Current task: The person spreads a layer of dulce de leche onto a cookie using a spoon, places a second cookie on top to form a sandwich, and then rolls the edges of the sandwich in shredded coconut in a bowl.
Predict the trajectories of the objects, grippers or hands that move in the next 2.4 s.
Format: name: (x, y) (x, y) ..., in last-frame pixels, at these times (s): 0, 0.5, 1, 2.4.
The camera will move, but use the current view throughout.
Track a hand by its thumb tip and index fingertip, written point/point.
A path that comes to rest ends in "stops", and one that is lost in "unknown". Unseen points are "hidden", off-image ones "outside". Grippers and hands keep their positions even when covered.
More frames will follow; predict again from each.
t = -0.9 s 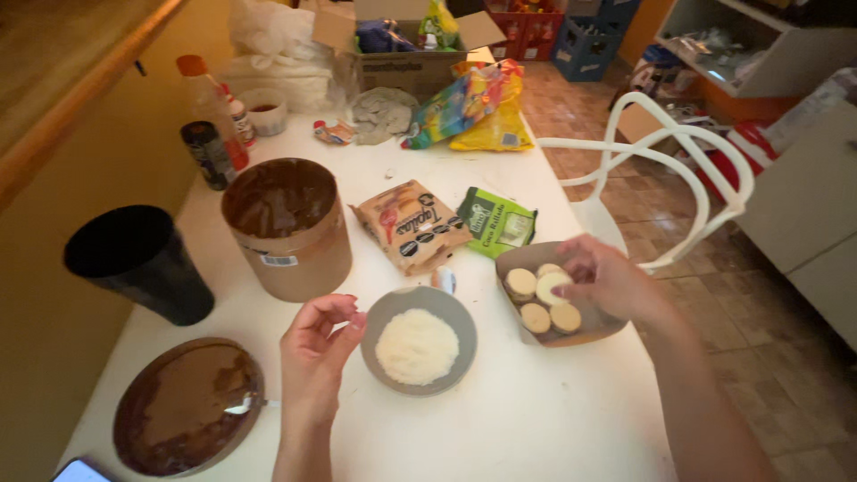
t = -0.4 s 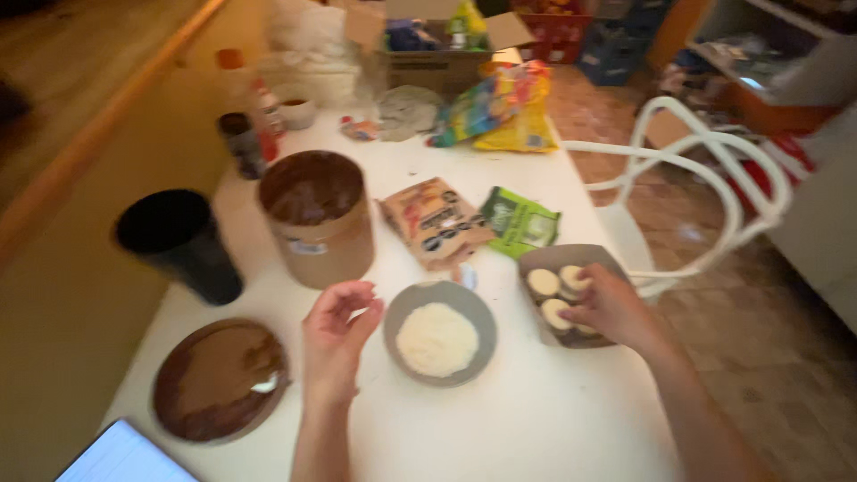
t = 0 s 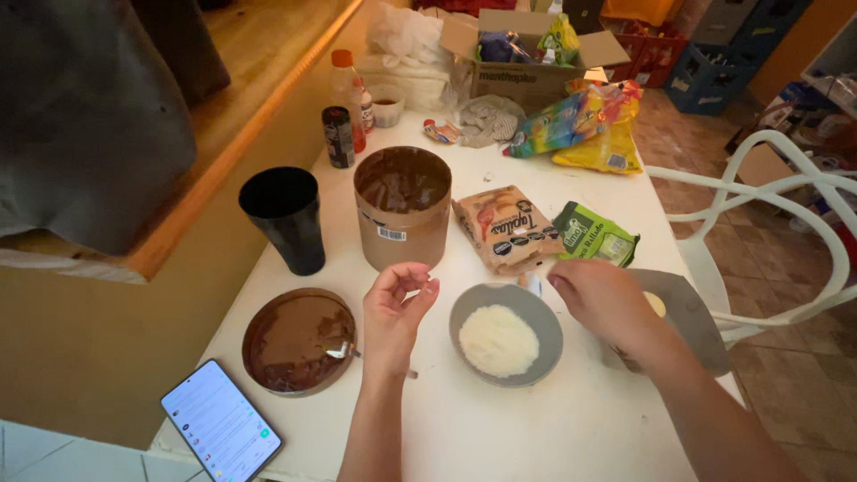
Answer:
right hand: (558, 290)/(555, 291) (513, 260)/(508, 253) (501, 258)/(493, 238) (504, 260)/(503, 239)

